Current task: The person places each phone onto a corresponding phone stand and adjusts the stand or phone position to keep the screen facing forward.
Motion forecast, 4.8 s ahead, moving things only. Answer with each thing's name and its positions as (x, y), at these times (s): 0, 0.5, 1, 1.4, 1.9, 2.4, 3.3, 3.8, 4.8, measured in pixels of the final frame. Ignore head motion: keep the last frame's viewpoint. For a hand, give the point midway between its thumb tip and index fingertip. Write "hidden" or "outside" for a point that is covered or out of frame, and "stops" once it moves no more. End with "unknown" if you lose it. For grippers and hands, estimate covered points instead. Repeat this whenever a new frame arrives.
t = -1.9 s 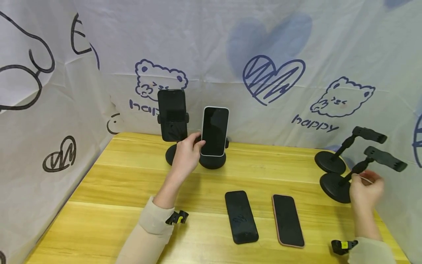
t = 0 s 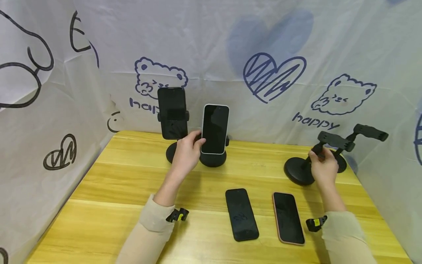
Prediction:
black phone stand: (314, 155) (287, 149) (266, 144) (255, 142) (253, 141) (254, 141) stops
left hand: (203, 135) (203, 135) (203, 135) (203, 135) (203, 135) (204, 133) (249, 125) (253, 124) (252, 126)
right hand: (307, 148) (281, 144) (263, 139) (253, 136) (250, 137) (249, 138) (249, 139) (248, 139) (278, 132)

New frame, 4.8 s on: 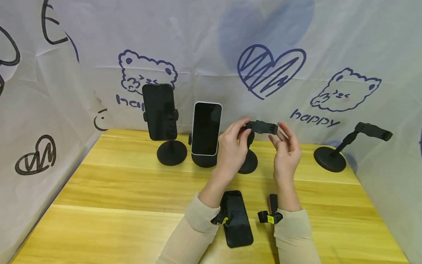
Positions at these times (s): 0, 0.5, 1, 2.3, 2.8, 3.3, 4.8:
phone in pink case: (274, 207) (274, 207) (274, 207) (274, 207) (282, 221) (283, 222) (277, 190)
right hand: (275, 131) (269, 126) (270, 127) (270, 180) (265, 195) (266, 197) (272, 160)

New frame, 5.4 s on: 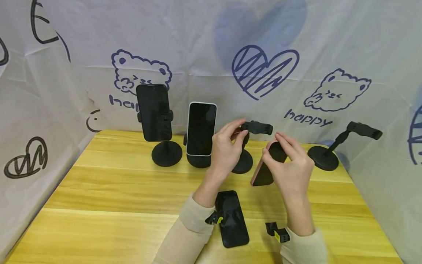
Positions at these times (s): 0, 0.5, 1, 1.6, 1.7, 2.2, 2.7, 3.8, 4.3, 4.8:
black phone stand: (245, 142) (246, 143) (250, 129) (250, 129) (250, 129) (250, 129) (244, 142) stops
phone in pink case: (267, 166) (266, 154) (269, 150) (268, 144) (270, 140) (261, 126) (270, 109) (280, 99) (276, 101) (271, 103)
left hand: (244, 127) (244, 125) (261, 144) (258, 145) (256, 141) (246, 125) (239, 119) (244, 127) stops
right hand: (267, 140) (271, 130) (277, 128) (277, 126) (281, 125) (262, 131) (269, 117) (277, 107) (274, 108) (270, 110)

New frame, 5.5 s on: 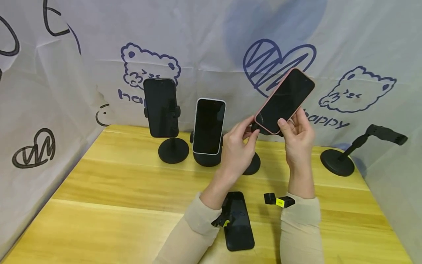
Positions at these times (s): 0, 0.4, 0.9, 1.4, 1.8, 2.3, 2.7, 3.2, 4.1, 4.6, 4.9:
phone in pink case: (284, 101) (284, 101) (281, 102) (278, 106) (276, 106) (279, 108) (277, 109) (277, 111) stops

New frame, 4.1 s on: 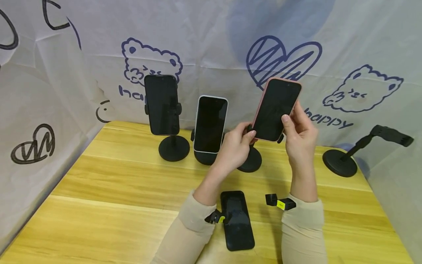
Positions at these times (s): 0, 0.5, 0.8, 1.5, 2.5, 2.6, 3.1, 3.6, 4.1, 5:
black phone stand: (252, 144) (252, 145) (252, 146) (252, 148) (252, 148) (251, 148) (251, 150) (251, 155) stops
phone in pink case: (277, 109) (276, 109) (277, 111) (275, 116) (276, 117) (276, 117) (272, 122) (268, 126) stops
right hand: (284, 107) (282, 109) (283, 110) (279, 116) (287, 109) (287, 110) (283, 113) (278, 116) (281, 110) (281, 112)

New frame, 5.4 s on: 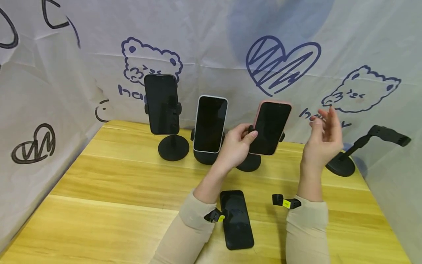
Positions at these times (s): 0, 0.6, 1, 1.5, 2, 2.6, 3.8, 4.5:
black phone stand: (358, 144) (358, 144) (358, 144) (356, 144) (345, 149) (314, 155) (298, 157) (303, 157)
left hand: (253, 130) (253, 130) (253, 130) (253, 130) (253, 130) (253, 130) (266, 122) (297, 142)
right hand: (317, 114) (369, 147) (365, 140) (356, 137) (346, 141) (313, 143) (297, 146) (297, 146)

